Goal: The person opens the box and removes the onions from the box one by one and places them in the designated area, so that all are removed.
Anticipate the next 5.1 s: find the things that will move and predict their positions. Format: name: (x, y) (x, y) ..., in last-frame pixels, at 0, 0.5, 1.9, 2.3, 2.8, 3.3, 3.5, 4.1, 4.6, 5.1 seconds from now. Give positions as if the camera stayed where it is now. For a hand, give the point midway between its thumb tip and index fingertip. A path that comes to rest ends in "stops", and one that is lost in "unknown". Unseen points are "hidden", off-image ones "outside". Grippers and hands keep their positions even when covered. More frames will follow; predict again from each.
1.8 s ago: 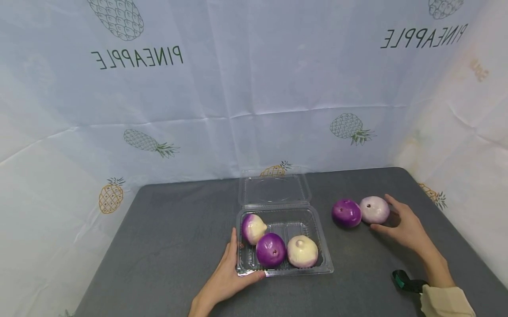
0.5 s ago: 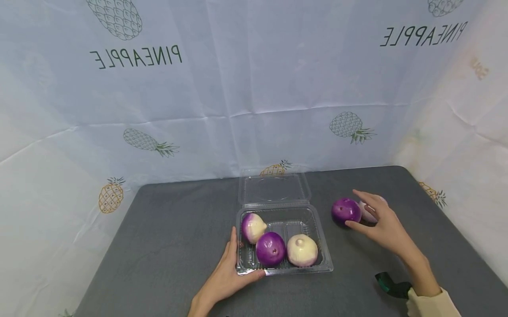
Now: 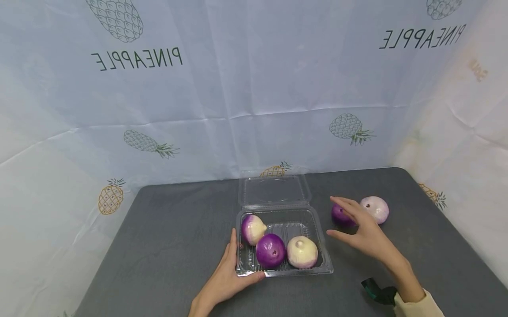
purple onion: (271, 251) (271, 251) (271, 251) (270, 251) (270, 252) (272, 251) (274, 247) (279, 235) (284, 230) (289, 228)
right hand: (330, 218) (306, 227) (272, 255) (269, 256) (268, 256) (269, 254) (271, 252) (275, 239) (277, 234) (282, 231)

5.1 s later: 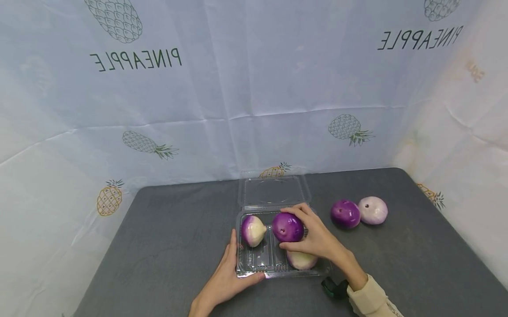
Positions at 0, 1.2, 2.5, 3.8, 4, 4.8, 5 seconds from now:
purple onion: (288, 228) (318, 217) (373, 207) (409, 204) (408, 207) (404, 208) (403, 210)
right hand: (281, 231) (312, 220) (370, 209) (409, 202) (410, 204) (404, 207) (403, 209)

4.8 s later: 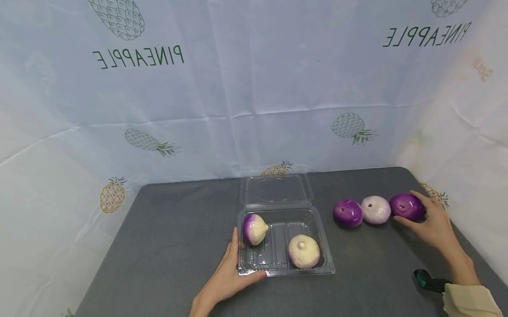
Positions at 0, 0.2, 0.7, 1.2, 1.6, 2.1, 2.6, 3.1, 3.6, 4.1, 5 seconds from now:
right hand: (407, 207) (406, 209) (409, 212) (410, 213) (412, 213) (415, 213) (395, 209) (364, 212) (347, 218) (330, 225) (301, 252)

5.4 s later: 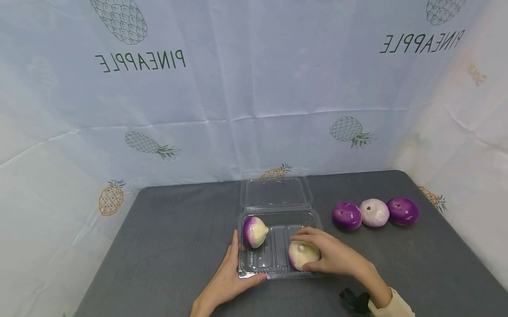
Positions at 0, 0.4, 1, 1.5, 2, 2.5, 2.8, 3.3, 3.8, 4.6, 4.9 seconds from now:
cream-topped onion: (304, 254) (301, 253) (298, 250) (296, 243) (297, 239) (303, 236) (311, 234) (324, 234) (340, 235) (365, 240) (369, 241)
right hand: (297, 257) (292, 255) (290, 255) (289, 247) (291, 243) (297, 240) (305, 238) (319, 238) (334, 238) (361, 245) (365, 244)

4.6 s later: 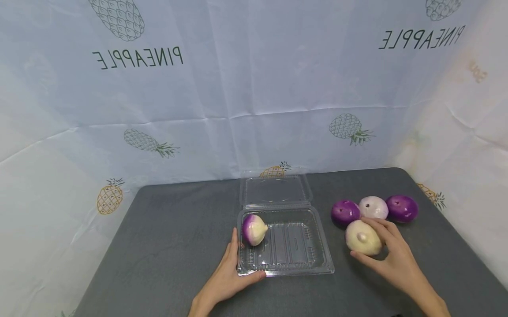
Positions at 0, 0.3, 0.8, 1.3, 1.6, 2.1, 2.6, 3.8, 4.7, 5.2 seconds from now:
cream-topped onion: (364, 237) (368, 238) (372, 240) stops
right hand: (360, 241) (364, 241) (369, 242) (370, 243) (369, 244) (371, 244) (374, 239) (310, 227) (255, 233) (249, 236)

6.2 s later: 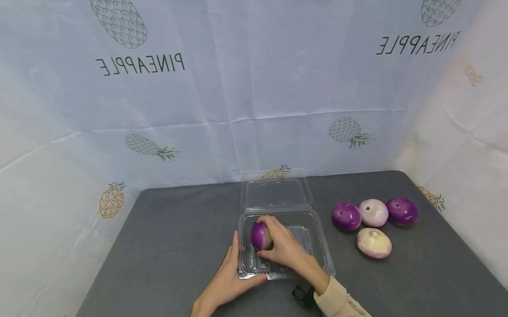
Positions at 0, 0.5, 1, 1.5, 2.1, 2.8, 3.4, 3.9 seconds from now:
purple and cream onion: (262, 236) (266, 238) (268, 238) (277, 235) (294, 233) (322, 230) (349, 230) (371, 229)
right hand: (256, 241) (263, 241) (264, 241) (274, 237) (292, 236) (319, 234) (348, 233) (370, 232)

